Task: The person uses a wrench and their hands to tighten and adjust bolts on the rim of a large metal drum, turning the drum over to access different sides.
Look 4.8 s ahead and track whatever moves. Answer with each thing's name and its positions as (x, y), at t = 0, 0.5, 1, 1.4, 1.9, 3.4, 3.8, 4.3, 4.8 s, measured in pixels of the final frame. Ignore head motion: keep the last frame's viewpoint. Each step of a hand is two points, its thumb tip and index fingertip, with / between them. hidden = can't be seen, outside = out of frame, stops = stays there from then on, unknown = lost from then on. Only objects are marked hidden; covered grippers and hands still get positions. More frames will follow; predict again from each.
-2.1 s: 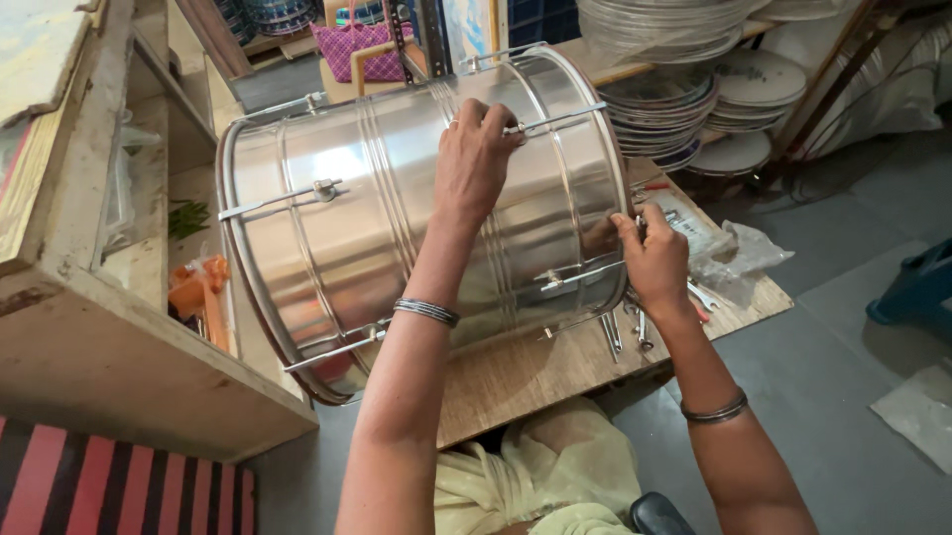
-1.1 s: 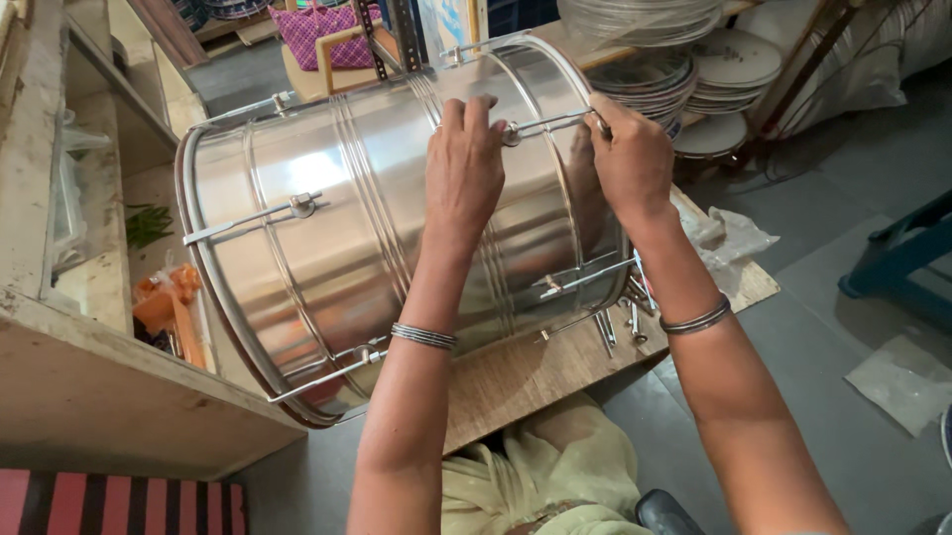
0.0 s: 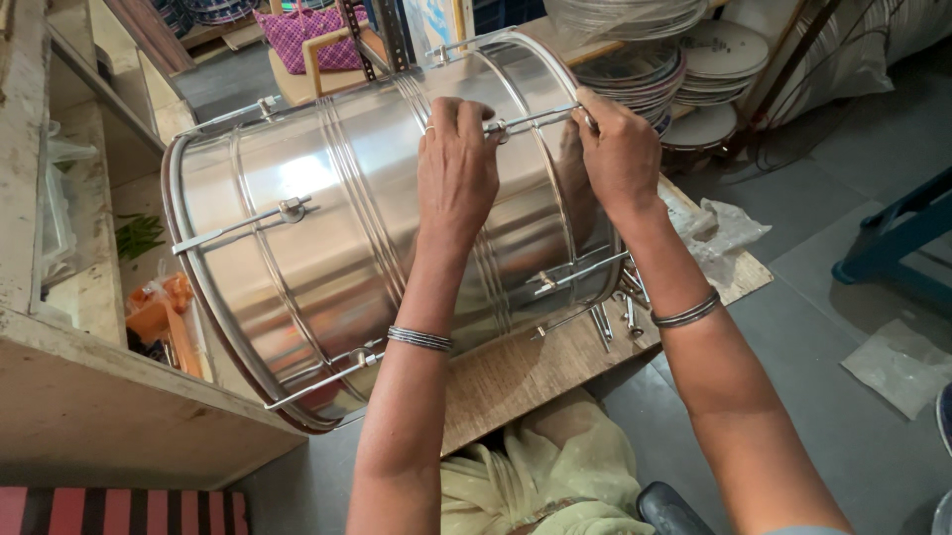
large steel drum: (394, 227) (395, 229) (392, 229) (390, 229) (388, 233) (393, 236) (398, 237) (406, 236) (436, 256)
left hand: (496, 135)/(485, 118) (488, 134)/(482, 120) (500, 131)/(482, 129) (499, 133)/(487, 133) (529, 242)/(519, 229) (296, 203)/(264, 192) (301, 208)/(271, 205) (310, 225)/(281, 211) (369, 352)/(348, 338)
right hand: (576, 114)/(580, 90) (576, 114)/(581, 89) (576, 114)/(581, 88) (580, 117)/(583, 93) (590, 247)/(589, 231) (582, 202)/(577, 194) (488, 145)/(483, 122) (507, 148)/(499, 127) (581, 248)/(576, 232)

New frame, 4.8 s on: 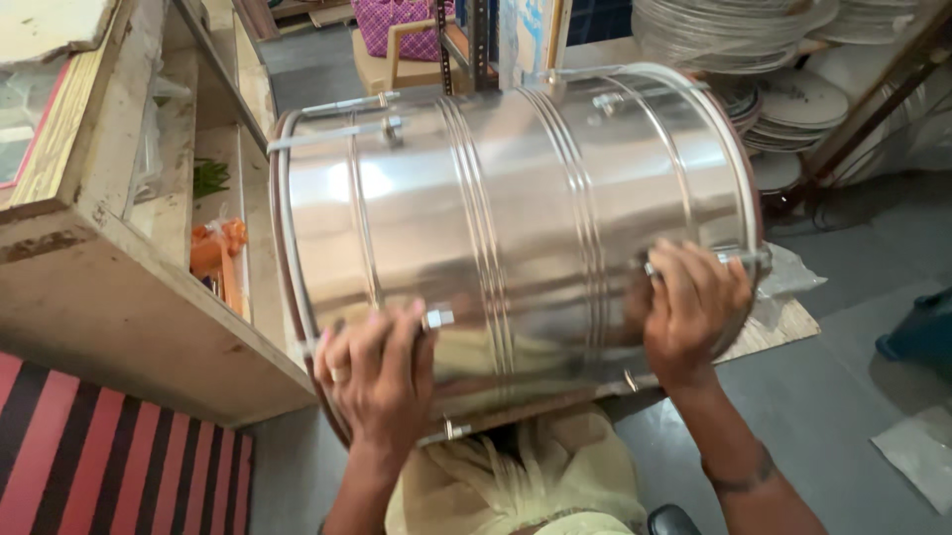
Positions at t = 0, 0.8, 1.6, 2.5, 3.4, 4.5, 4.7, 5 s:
large steel drum: (513, 250) (522, 243) (501, 216) (510, 263) (498, 225) stops
steel open-ended wrench: hidden hidden hidden (584, 346) (453, 169) (440, 104) (444, 103) (423, 116)
left hand: (431, 328)/(416, 310) (436, 373)/(434, 369) (434, 340)/(431, 335) (544, 368)/(539, 390) (343, 184)/(278, 152) (310, 197)/(290, 176) (310, 197)/(291, 175) (312, 191)/(281, 181)
right hand: (654, 271)/(653, 254) (670, 332)/(662, 331) (626, 296)/(625, 287) (605, 327)/(597, 299) (461, 154)/(469, 143) (438, 43)/(442, 84) (447, 46)/(445, 61) (412, 67)/(413, 31)

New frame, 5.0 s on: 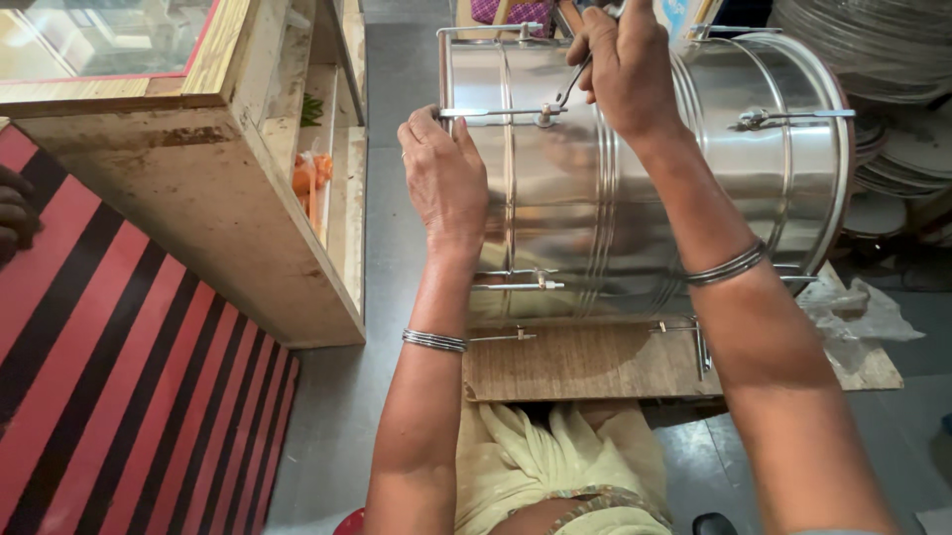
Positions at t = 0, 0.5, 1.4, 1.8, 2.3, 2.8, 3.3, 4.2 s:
large steel drum: (637, 178) (641, 175) stops
steel open-ended wrench: (582, 64) (566, 69) (574, 56) (583, 78) (569, 56) (560, 136) (573, 51) (594, 43)
right hand: (589, 13)/outside (562, 7)/outside (574, 4)/outside (579, 32)/(578, 24) outside (548, 155)/(565, 143) outside outside

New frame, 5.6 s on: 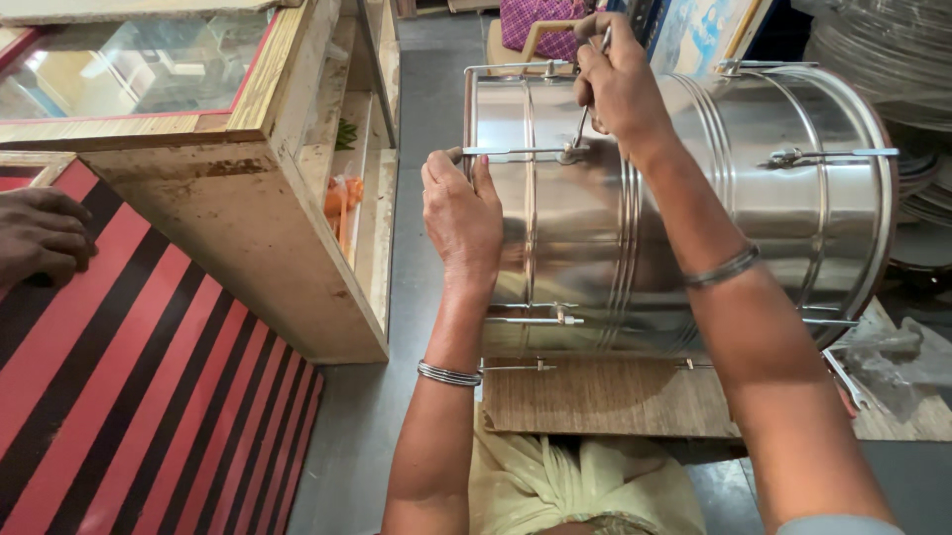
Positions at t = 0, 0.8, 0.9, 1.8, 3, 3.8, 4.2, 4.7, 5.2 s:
steel open-ended wrench: (592, 92) (636, 143) (628, 139) (625, 81) (595, 107) (597, 92) (597, 101) (595, 83) (583, 88)
right hand: (584, 51)/(579, 40) (657, 122)/(668, 100) (646, 128)/(658, 113) (636, 48)/(654, 19) (583, 94)/(588, 78) (590, 53)/(594, 31) (603, 70)/(608, 55) (591, 48)/(590, 36) (574, 48)/(573, 27)

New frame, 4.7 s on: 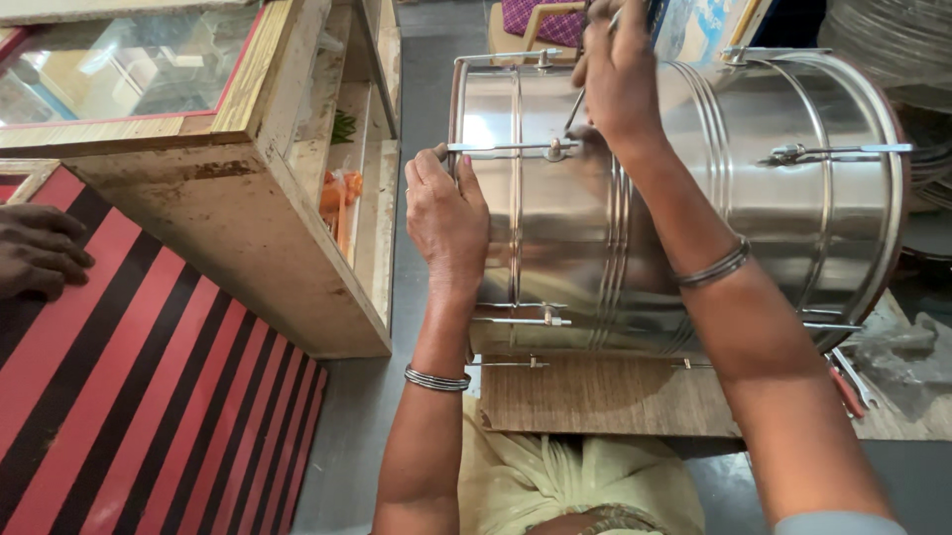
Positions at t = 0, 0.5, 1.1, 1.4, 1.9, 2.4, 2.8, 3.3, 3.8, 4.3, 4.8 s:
large steel drum: (669, 208) (667, 207) (656, 225) (652, 232) (641, 235) (636, 226) (635, 230) (625, 229) stops
steel open-ended wrench: (588, 82) (572, 88) (796, 86) (916, 138) (848, 163) (799, 111) (800, 119) (857, 170) (805, 127) (843, 173) (820, 161)
left hand: (462, 159)/(442, 152) (464, 158)/(441, 153) (464, 163)/(442, 160) (483, 164)/(462, 147) (603, 174)/(596, 151) (599, 174)/(596, 152) (595, 176)/(593, 155) stops
right hand: (582, 44)/(581, 31) (562, 47)/(561, 24) (823, 32)/(821, 21) outside (875, 145)/(887, 134) (815, 62)/(821, 50) (813, 73)/(817, 63) (891, 158)/(891, 152) (827, 81)/(832, 71) (872, 164)/(873, 157) (831, 146)/(841, 133)

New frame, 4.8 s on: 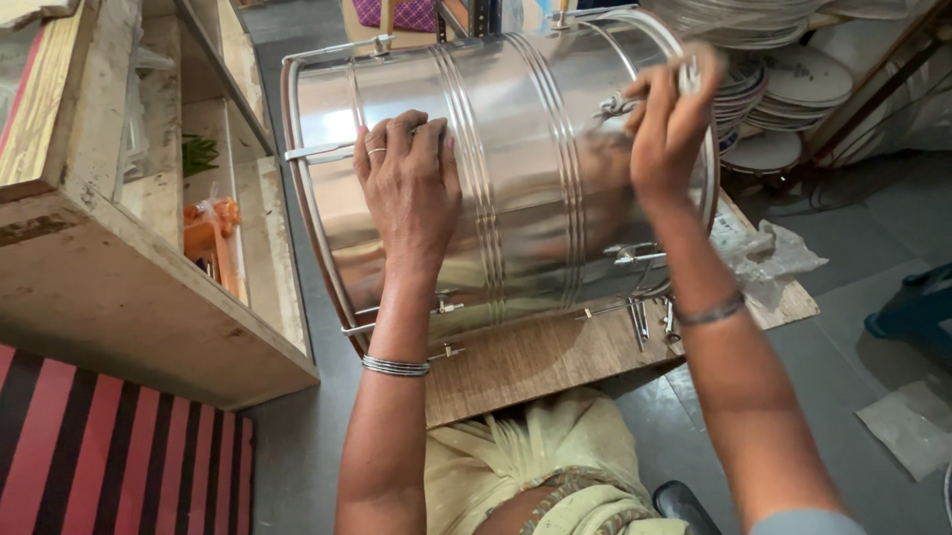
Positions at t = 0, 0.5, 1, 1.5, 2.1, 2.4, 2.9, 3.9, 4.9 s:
steel open-ended wrench: (654, 89) (662, 74) (655, 120) (659, 65) (653, 121) (663, 77) (663, 98) (660, 43) (687, 64)
right hand: (660, 74)/(665, 59) (689, 41)/(689, 36) (664, 119)/(666, 113) (681, 25)/(678, 18) (681, 130)/(672, 117) (719, 45)/(705, 37) (688, 87)/(689, 77) outside/(685, 2) (709, 31)/(731, 16)

